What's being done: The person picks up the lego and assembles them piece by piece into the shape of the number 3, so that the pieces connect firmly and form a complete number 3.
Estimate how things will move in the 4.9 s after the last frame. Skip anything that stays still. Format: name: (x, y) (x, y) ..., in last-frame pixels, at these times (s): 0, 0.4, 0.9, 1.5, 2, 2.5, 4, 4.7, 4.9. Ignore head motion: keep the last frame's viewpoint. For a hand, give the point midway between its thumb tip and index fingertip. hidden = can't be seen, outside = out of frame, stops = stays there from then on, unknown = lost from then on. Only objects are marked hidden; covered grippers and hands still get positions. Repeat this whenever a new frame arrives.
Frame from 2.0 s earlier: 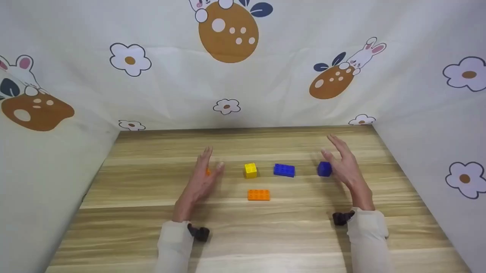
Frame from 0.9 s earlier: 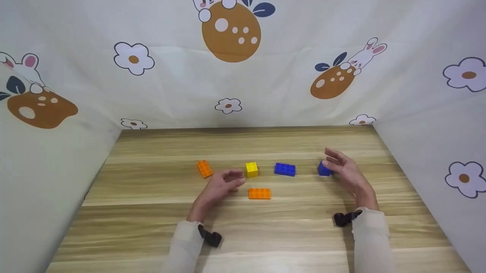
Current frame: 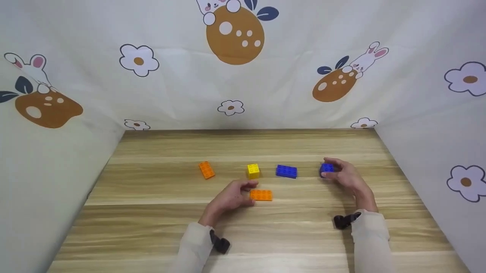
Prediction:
blue square lego brick: (327, 170) (326, 170) (325, 168) (317, 161) (310, 159) (298, 160) (272, 183) (267, 189) (268, 189)
right hand: (320, 168) (320, 169) (319, 167) (313, 161) (306, 159) (294, 162) (266, 188) (264, 193) (263, 194)

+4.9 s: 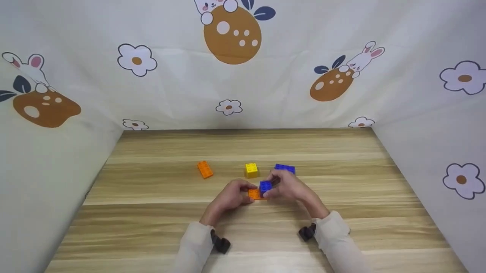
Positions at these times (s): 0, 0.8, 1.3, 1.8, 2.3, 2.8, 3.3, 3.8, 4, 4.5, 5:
right hand: (261, 193) (263, 194) (263, 194) (264, 185) (280, 166) (287, 165) (289, 169) (288, 174) (288, 174) (289, 172) (284, 168)

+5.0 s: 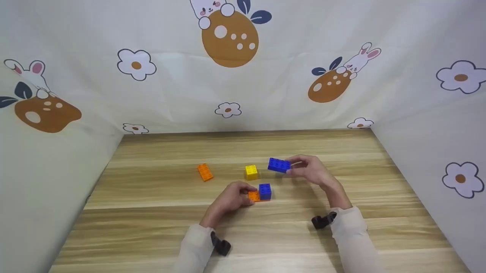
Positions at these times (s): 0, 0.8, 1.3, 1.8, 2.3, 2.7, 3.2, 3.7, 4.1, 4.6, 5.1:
flat blue lego plate: (279, 165) (263, 175) (262, 181) (259, 184) stops
right hand: (284, 169) (269, 176) (266, 183) (264, 186) (263, 188) (265, 189) stops

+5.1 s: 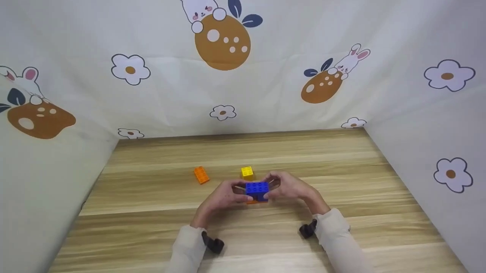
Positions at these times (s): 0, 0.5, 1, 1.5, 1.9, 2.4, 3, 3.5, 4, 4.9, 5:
yellow square lego brick: (247, 174) (247, 174) (247, 174) (247, 173) (246, 171) (241, 163) (245, 166) (256, 173) (261, 178) stops
left hand: (249, 194) (237, 182) (240, 172) (243, 171) (244, 173) (238, 165) (240, 167) (253, 171) (257, 175) (259, 179) (259, 180)

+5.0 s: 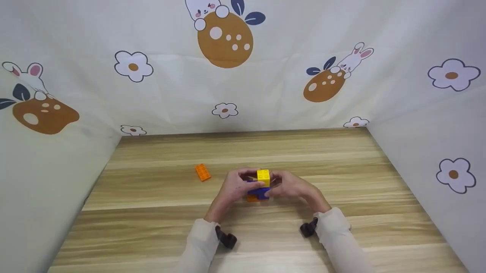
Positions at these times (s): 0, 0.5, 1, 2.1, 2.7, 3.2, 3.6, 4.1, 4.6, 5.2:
left hand: (260, 178) (262, 179) (262, 181) (263, 182) (254, 178) (220, 166) (201, 165) (200, 173) (203, 176) (204, 178)

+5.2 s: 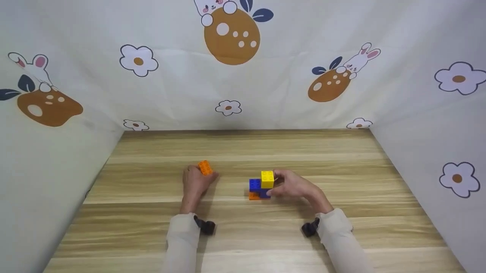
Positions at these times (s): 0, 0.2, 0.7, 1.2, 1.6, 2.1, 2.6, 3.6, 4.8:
flat orange lego plate: (205, 168) (204, 167) (208, 167) (209, 161) (218, 153) (244, 154) (260, 168) (264, 174) (262, 174)
left hand: (206, 175) (205, 175) (206, 177) (204, 168) (210, 160) (234, 163) (249, 172) (254, 176) (258, 175)

